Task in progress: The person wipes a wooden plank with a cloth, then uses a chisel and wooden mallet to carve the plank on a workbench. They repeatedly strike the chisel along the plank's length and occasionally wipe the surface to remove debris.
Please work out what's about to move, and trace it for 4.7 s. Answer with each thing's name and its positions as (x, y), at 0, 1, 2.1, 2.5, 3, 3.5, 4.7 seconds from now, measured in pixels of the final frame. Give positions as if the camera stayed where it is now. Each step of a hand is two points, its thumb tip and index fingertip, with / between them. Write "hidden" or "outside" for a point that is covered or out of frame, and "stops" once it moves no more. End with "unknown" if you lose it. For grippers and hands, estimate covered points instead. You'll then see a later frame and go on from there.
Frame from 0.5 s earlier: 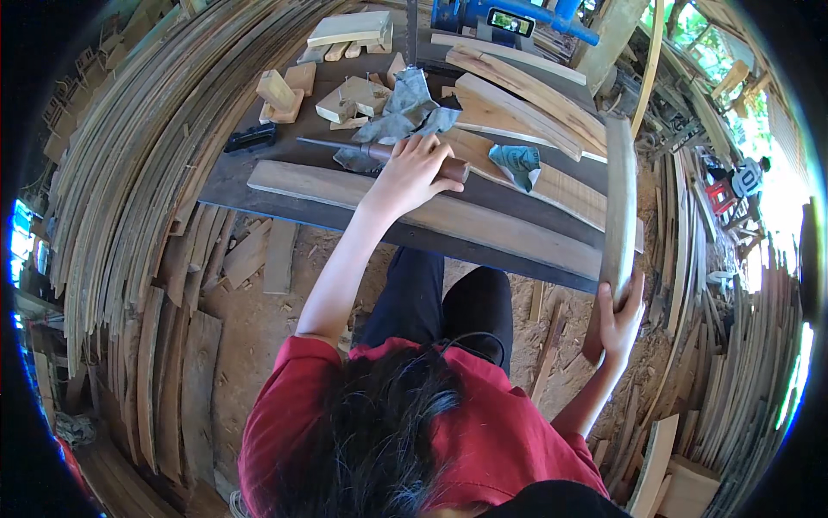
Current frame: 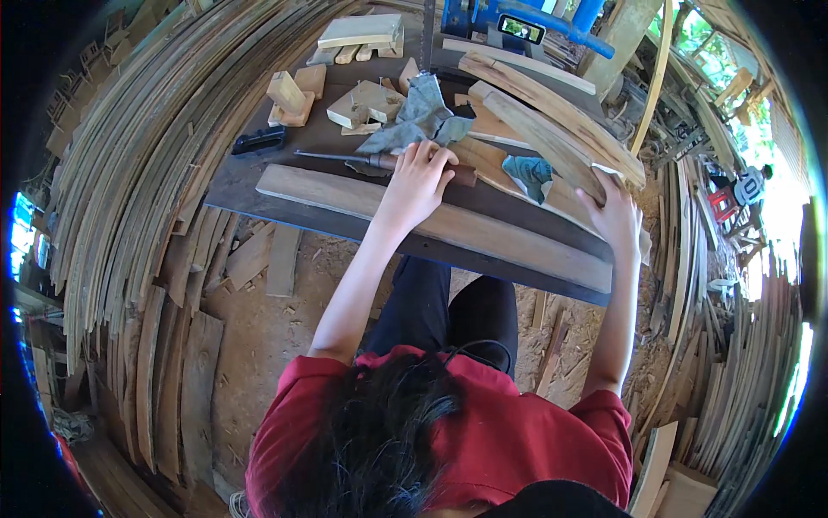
folded teal sanding cloth: (528, 176) (553, 185) (358, 187) (420, 203) (409, 202) (404, 198) (391, 196)
left hand: (449, 174)/(452, 161) (558, 211)/(555, 169) (385, 208)/(387, 190) (439, 241)/(445, 221) (435, 238)/(440, 218) (429, 233)/(434, 216) (402, 232)/(411, 218)
right hand: (580, 191)/(597, 168) (600, 234)/(596, 228) (594, 236)/(591, 235) stops

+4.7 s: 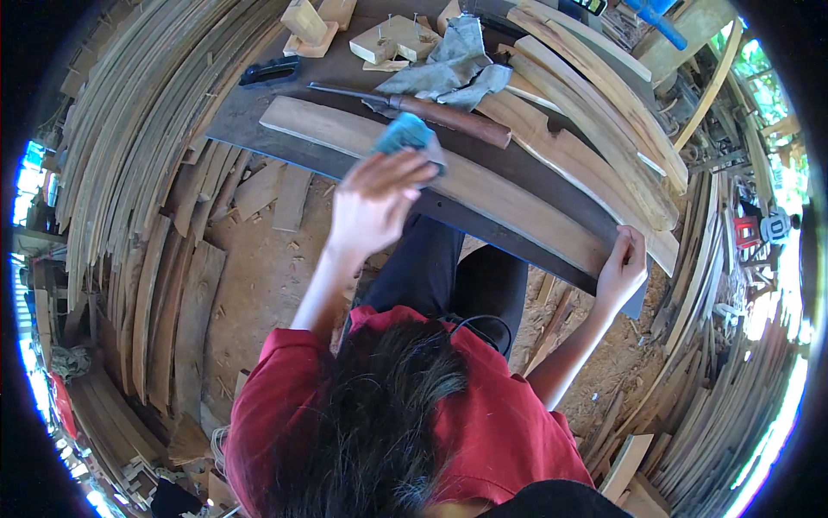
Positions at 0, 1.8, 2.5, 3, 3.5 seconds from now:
folded teal sanding cloth: (410, 142) (300, 100) (338, 110) (293, 100) (272, 94)
left hand: (416, 185)/(429, 171) (317, 128)/(332, 120) (351, 136)/(357, 124) (306, 113)/(312, 103) (279, 104)/(284, 94)

